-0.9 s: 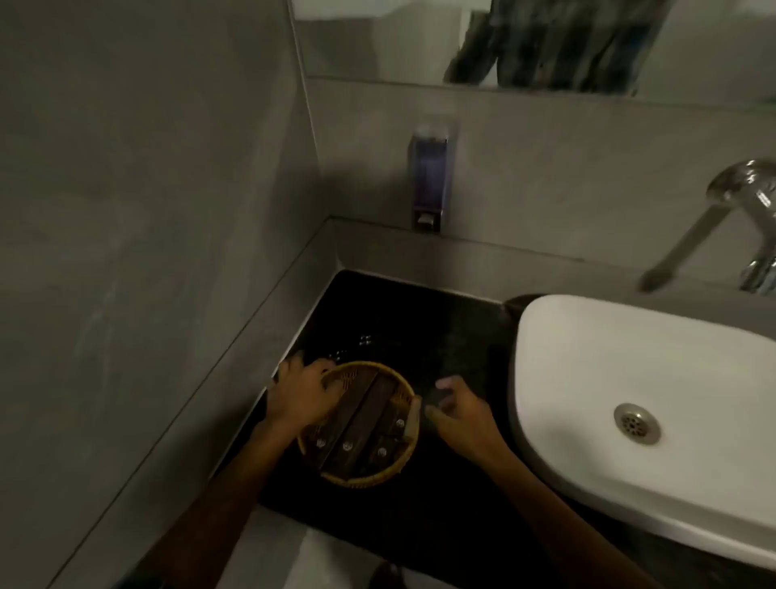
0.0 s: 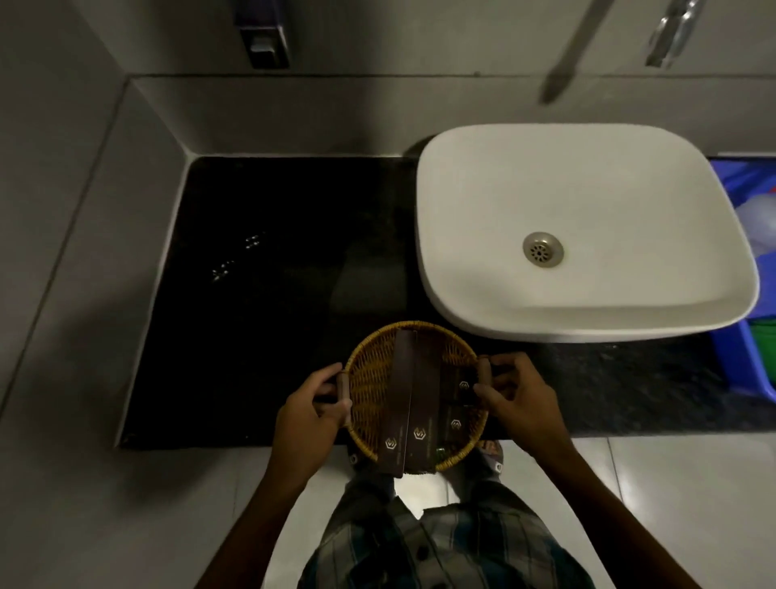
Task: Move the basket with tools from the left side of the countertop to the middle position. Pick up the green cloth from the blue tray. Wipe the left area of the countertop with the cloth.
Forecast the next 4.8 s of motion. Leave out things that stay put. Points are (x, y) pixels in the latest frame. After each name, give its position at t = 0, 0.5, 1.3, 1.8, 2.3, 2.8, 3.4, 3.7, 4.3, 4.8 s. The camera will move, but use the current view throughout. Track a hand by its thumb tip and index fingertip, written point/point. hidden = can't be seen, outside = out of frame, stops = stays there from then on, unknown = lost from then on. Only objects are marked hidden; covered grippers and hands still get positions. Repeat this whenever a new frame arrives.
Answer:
folded green cloth: (765, 347) (765, 347) (774, 356) (684, 302) (252, 368) (325, 330) (272, 238) (246, 286) (328, 219) (252, 297)
left hand: (349, 405)/(343, 367) (693, 326)/(701, 296) outside (637, 311)/(613, 262) (216, 374)/(213, 350) (239, 353)/(224, 322) (220, 342)/(176, 321) (218, 344)/(177, 323) (248, 306)/(215, 281) (192, 301)/(179, 292)
right hand: (476, 386)/(492, 364) (741, 352)/(754, 361) outside (720, 310)/(691, 269) (248, 371)/(252, 331) (283, 343)/(314, 311) (231, 255)/(238, 225) (230, 319)/(224, 287) (297, 227)/(314, 204) (234, 330)/(234, 297)

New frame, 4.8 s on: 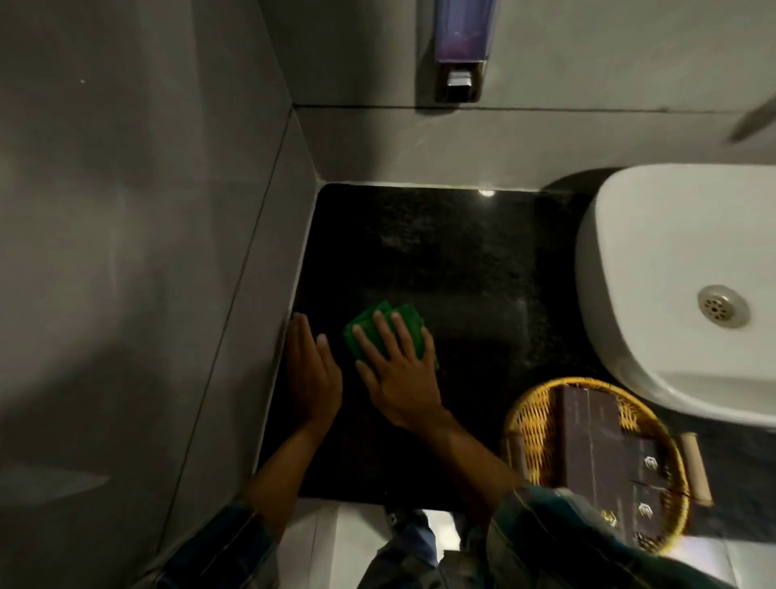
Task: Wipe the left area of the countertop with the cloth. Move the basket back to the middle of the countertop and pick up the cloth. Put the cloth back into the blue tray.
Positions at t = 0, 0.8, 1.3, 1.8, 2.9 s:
round wicker basket with brown boxes: (597, 468) (597, 468) (603, 482) (456, 432) (503, 441)
folded green cloth: (388, 335) (428, 277) (442, 299) (442, 299) (560, 261)
left hand: (329, 336)/(309, 323) (360, 347)/(331, 317) (528, 466)/(529, 432) (374, 392)/(366, 357) (537, 253)/(511, 241)
right hand: (367, 369)/(365, 333) (411, 270)/(429, 243) (687, 493)/(692, 469) (525, 423)/(530, 391) (698, 355)/(697, 348)

